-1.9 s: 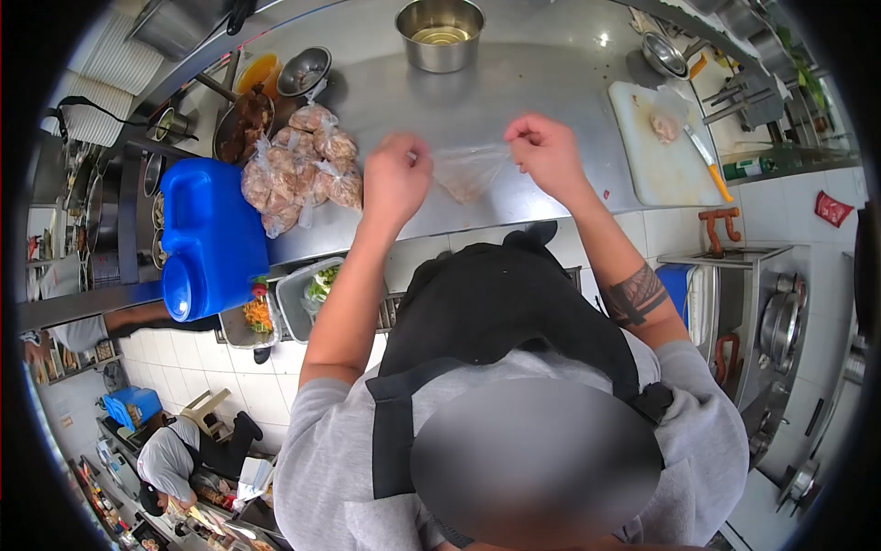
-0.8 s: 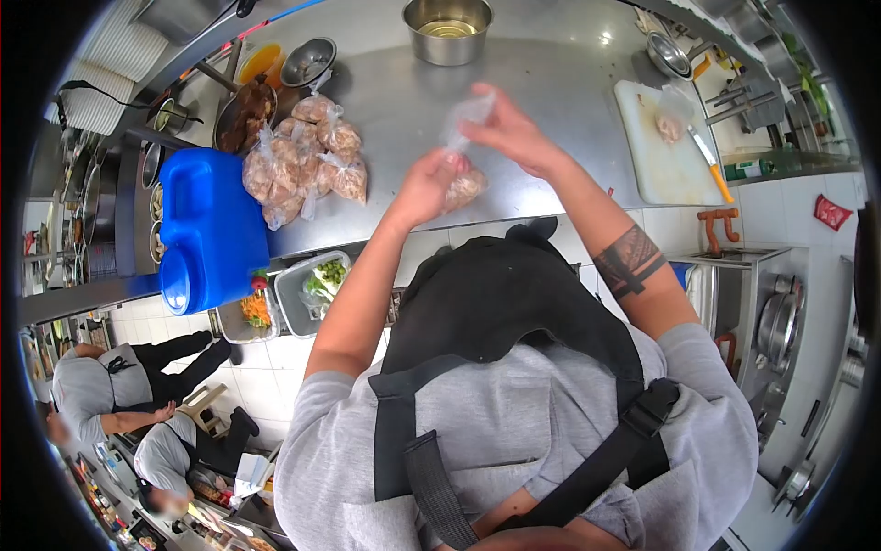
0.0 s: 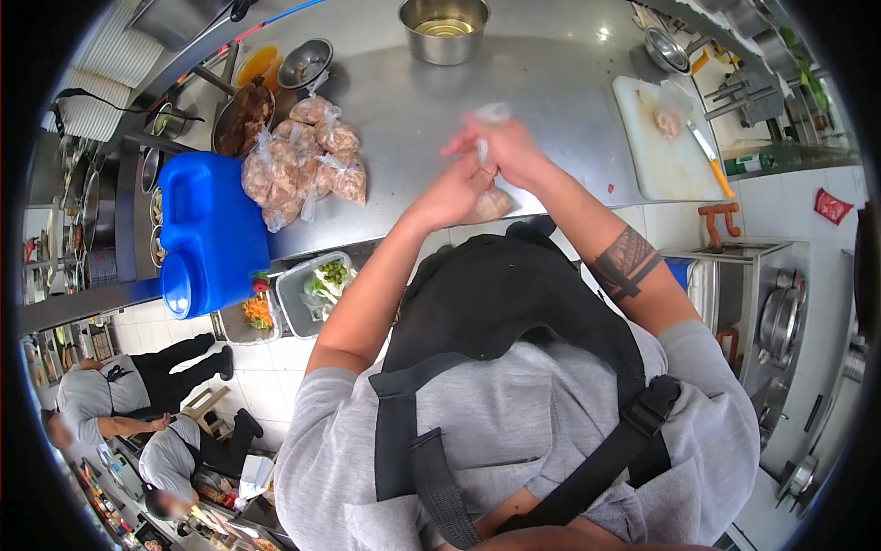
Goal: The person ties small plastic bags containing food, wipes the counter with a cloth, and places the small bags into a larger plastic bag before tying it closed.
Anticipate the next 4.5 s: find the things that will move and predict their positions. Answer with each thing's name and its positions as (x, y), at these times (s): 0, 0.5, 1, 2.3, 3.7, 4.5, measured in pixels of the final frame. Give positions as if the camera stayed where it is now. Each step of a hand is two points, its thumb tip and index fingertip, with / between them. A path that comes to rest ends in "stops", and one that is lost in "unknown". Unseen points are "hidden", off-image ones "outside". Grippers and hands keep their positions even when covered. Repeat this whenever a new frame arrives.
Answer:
small clear plastic bag of meat: (489, 197) (470, 201) (461, 206) (474, 175) (470, 189) (473, 186)
left hand: (484, 164)/(489, 174) (467, 166)/(471, 176) (465, 177)/(468, 185) (467, 159)/(471, 151) (466, 165)/(470, 158) (461, 172)/(463, 165)
right hand: (465, 118)/(457, 138) (473, 165)/(454, 147) (499, 157)/(495, 156) (478, 152)/(479, 159) (469, 180)/(469, 166) (471, 173)/(468, 167)

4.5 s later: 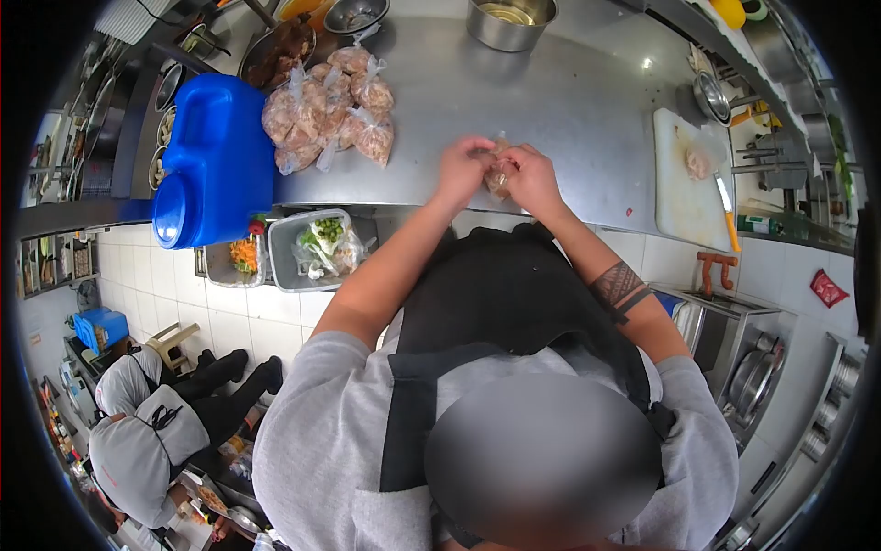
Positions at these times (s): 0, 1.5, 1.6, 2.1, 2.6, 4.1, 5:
small clear plastic bag of meat: (500, 175) (350, 89) stops
small clear plastic bag of meat: (699, 161) (559, 146) (528, 144) (502, 141) (485, 141) (477, 145) (484, 142)
left hand: (494, 158)/(496, 152) (542, 124)/(534, 131) (535, 138)/(526, 138) (470, 116)/(472, 106) (460, 107)/(465, 104) (461, 121)/(473, 98) (447, 135)/(467, 110)
right hand: (504, 162)/(503, 155) (570, 166)/(571, 161) (537, 168)/(538, 169) (561, 124)/(562, 119) (506, 156)/(517, 110) (478, 149)/(489, 97) (535, 133)/(505, 114)

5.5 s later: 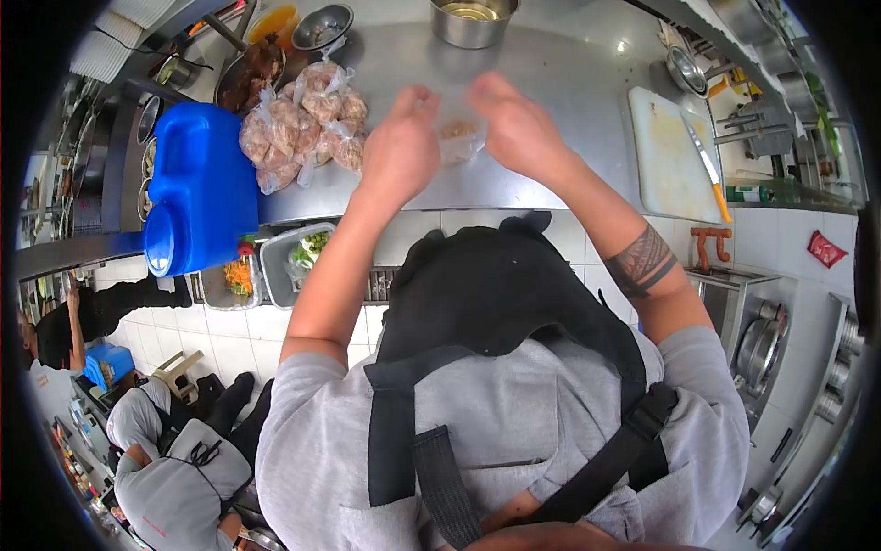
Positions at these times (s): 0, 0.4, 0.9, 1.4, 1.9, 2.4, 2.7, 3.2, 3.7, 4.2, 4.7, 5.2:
left hand: (418, 137)/(438, 103) (423, 137)/(444, 109) (422, 128)/(445, 96) (422, 134)/(449, 116) (428, 130)/(450, 106) (429, 126)/(452, 101) (429, 125)/(452, 101) (431, 121)/(451, 94) (428, 122)/(450, 100) (429, 123)/(455, 103) (426, 122)/(450, 102) (414, 124)/(440, 95)

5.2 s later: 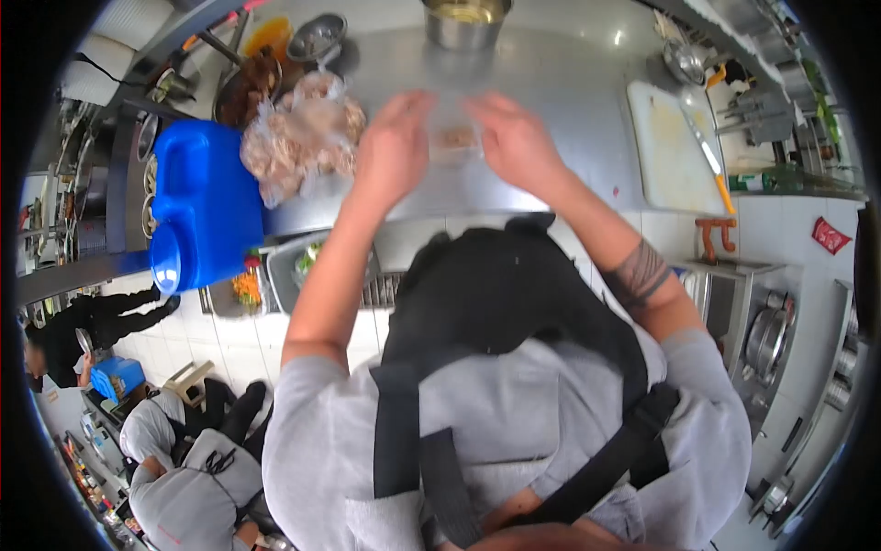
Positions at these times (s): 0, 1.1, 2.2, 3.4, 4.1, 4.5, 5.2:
small clear plastic bag of meat: (453, 139) (461, 150) (468, 156) (596, 217) (477, 166) (477, 174) (467, 168)
left hand: (413, 134)/(437, 103) (471, 145)/(454, 105) (466, 143)/(470, 144) (546, 241)/(556, 240) (470, 144)/(474, 138) (469, 147)/(471, 143) (463, 149)/(466, 144)
right hand: (492, 135)/(468, 107) (451, 102)/(441, 94) (508, 100)/(500, 82) (523, 172)/(517, 176) (483, 139)/(480, 140) (475, 156)/(472, 156) (474, 155)/(471, 137)

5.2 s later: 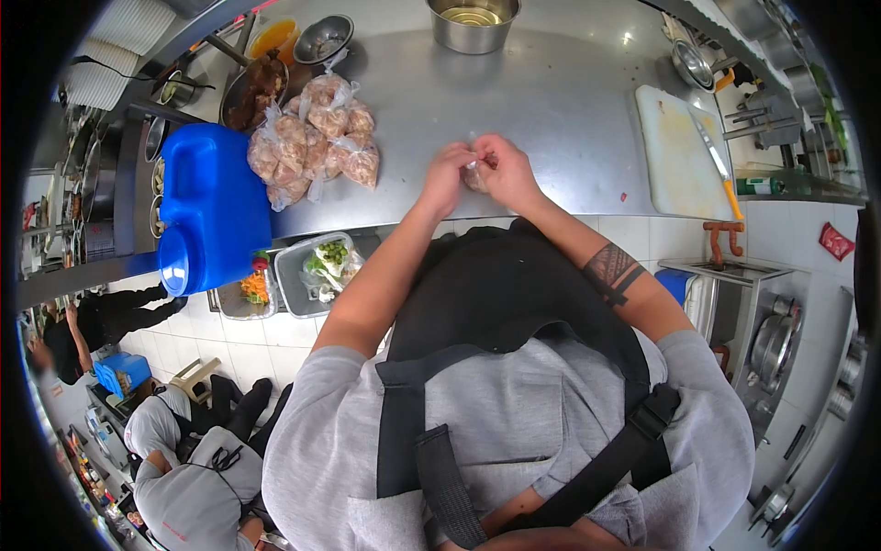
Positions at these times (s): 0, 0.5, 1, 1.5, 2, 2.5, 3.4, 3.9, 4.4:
small clear plastic bag of meat: (475, 174) (477, 178) (472, 179) (425, 149) stops
small steel bowl: (324, 40) (324, 40) (324, 40) (324, 40) (324, 29) (321, 98) (564, 270) (618, 236) (611, 238)
off-white wiping cloth: (679, 30) (679, 30) (679, 30) hidden hidden hidden (627, 27) (599, 74) (614, 204)
left hand: (471, 154)/(474, 150) (470, 156)/(479, 158) (456, 158)/(461, 149) (378, 117)/(384, 101) (306, 37)/(310, 45) (305, 143)/(311, 142) (553, 304)/(552, 301) (605, 251)/(598, 258) (597, 255)/(594, 264)
right hand: (481, 161)/(479, 143) (477, 167)/(475, 156) (468, 147)/(472, 153) (448, 133)/(451, 140) (599, 165)/(596, 167) (693, 46)/(701, 42) (624, 34)/(626, 30) (612, 88)/(608, 84) (625, 217)/(619, 212)

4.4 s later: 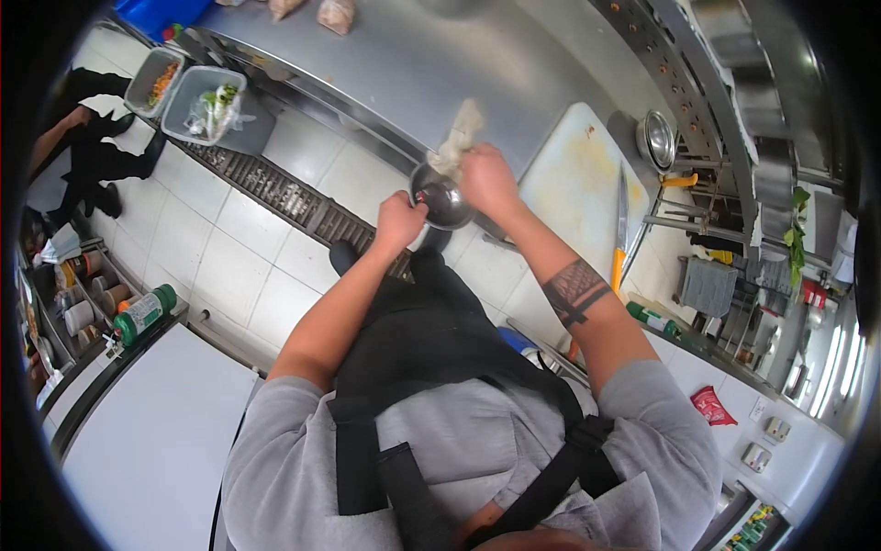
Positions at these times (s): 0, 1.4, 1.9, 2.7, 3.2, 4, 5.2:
small steel bowl: (443, 194) (305, 107) (284, 118) (314, 130) (371, 156) (397, 170) (329, 134)
off-white wiping cloth: (458, 138) (332, 11) (398, 57) outside (480, 50) (582, 82) (479, 53)
left hand: (418, 205)/(410, 212) (286, 132)/(280, 140) (269, 134)/(258, 138) (282, 147)/(276, 150) (338, 158)/(329, 158) (365, 176)/(360, 173) (305, 157)/(303, 158)
right hand: (469, 172)/(466, 166) (353, 77)/(344, 59) (425, 91)/(443, 84) (490, 14)/(505, 6) (444, 140)/(441, 125) (600, 87)/(600, 87) (501, 85)/(509, 80)

